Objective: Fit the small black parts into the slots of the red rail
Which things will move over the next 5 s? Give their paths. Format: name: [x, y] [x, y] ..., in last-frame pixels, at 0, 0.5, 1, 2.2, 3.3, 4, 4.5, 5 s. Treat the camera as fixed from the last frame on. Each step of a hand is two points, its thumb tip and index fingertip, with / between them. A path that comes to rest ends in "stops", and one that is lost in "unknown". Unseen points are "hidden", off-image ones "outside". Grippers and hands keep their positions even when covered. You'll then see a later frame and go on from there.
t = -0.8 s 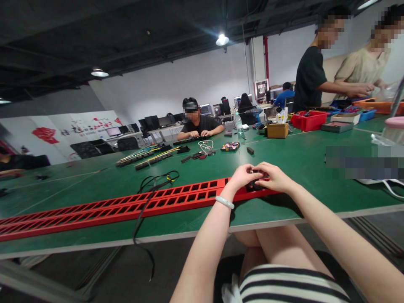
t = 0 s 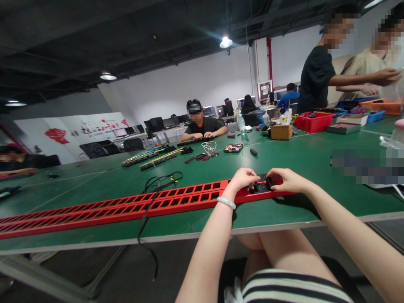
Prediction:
left hand: [261, 179]/[258, 181] [261, 179]/[258, 181] [261, 179]/[258, 181] [262, 179]/[258, 181] [261, 177]/[258, 181] [268, 179]/[263, 162] [270, 176]/[265, 160] [256, 197]/[262, 188]
right hand: [274, 189]/[268, 181] [274, 191]/[267, 183] [273, 191]/[266, 183] [272, 191]/[264, 184] [270, 190]/[263, 180] [265, 189]/[258, 174] [268, 188]/[262, 175] [271, 186]/[267, 176]

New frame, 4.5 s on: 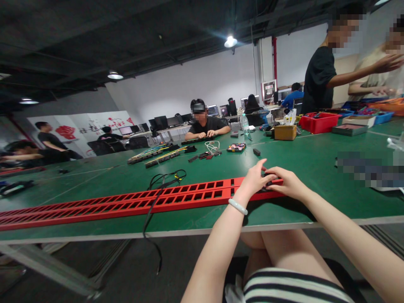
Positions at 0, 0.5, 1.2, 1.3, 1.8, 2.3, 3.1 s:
left hand: [273, 175]/[268, 159] [258, 196]/[264, 188] [266, 201]/[267, 188] [266, 202]/[269, 188] [268, 200]/[273, 187] stops
right hand: [270, 187]/[265, 175] [273, 185]/[270, 176] [275, 189]/[270, 179] [275, 189]/[270, 179] [277, 186]/[272, 177] [277, 191]/[272, 182] [275, 191]/[272, 183]

